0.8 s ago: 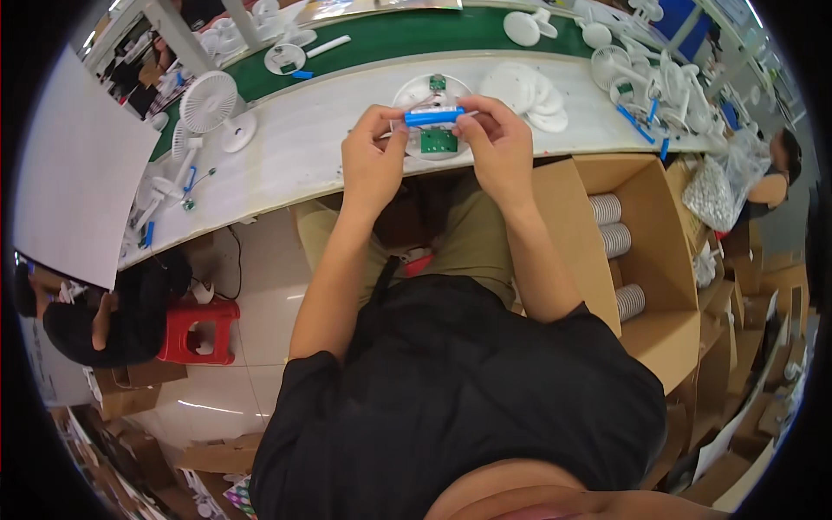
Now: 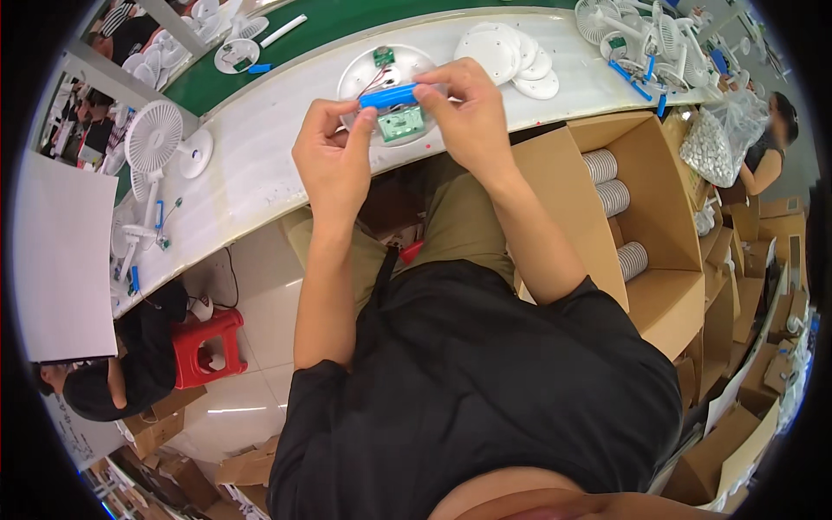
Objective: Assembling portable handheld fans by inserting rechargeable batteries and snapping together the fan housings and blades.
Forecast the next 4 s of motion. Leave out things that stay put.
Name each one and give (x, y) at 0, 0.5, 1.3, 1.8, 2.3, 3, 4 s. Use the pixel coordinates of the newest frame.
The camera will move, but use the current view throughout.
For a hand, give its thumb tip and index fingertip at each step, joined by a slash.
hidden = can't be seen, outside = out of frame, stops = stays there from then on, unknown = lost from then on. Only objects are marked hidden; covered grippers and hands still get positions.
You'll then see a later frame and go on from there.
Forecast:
blue cylindrical battery: (389, 96) (385, 98) (368, 103) (379, 110) (380, 119) (377, 146) hidden
white fan with round base housing: (390, 94) (390, 94) (390, 94) (376, 100) (373, 112) (386, 124) (366, 146)
round white base cover: (487, 57) (487, 57) (487, 57) (490, 53) (459, 76) (442, 139) (383, 167)
left hand: (373, 115)/(364, 106) (358, 109)/(346, 108) (344, 117)/(338, 114) (348, 128)/(344, 122) (343, 142)/(337, 127) (356, 162)/(332, 132) (342, 194)/(327, 163)
right hand: (431, 91)/(424, 80) (426, 103)/(417, 79) (402, 110)/(393, 92) (491, 66)/(517, 46) (471, 91)/(474, 55) (463, 149)/(478, 96) (405, 172)/(406, 116)

